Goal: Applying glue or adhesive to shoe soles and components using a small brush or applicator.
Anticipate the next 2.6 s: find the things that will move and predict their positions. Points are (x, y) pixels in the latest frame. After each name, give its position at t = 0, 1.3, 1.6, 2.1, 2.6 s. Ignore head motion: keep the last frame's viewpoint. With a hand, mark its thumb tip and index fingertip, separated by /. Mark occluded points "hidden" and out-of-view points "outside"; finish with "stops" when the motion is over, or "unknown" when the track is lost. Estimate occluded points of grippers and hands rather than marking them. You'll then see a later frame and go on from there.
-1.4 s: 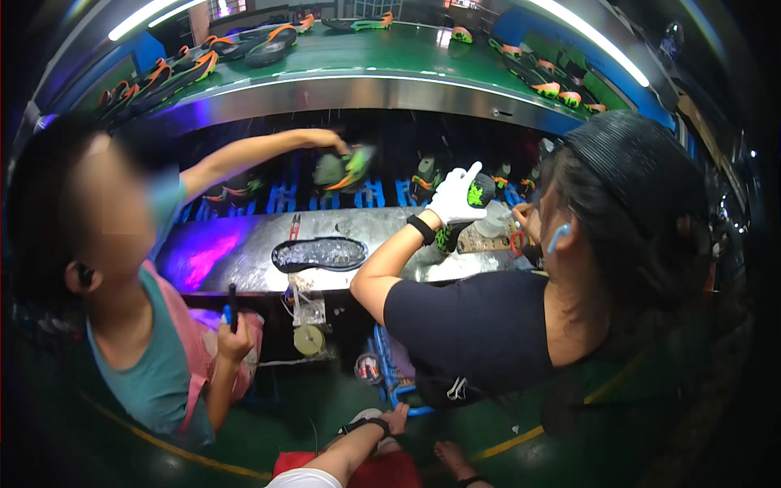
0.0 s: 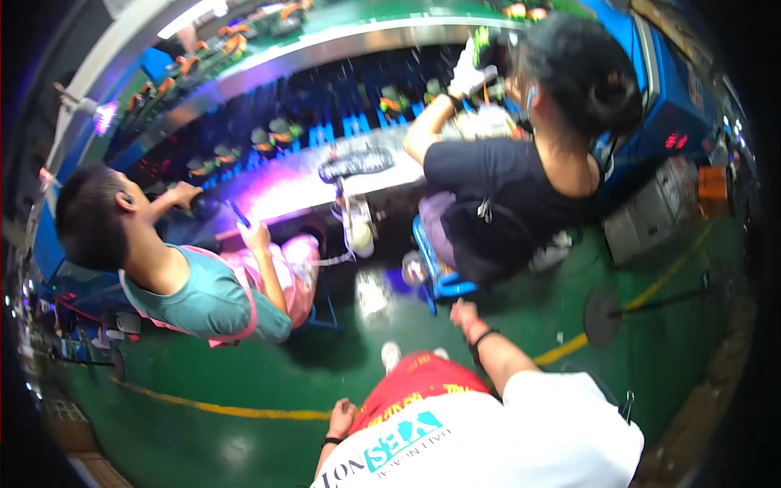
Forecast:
right hand: (468, 298)/(465, 310) (482, 296)/(477, 299) stops

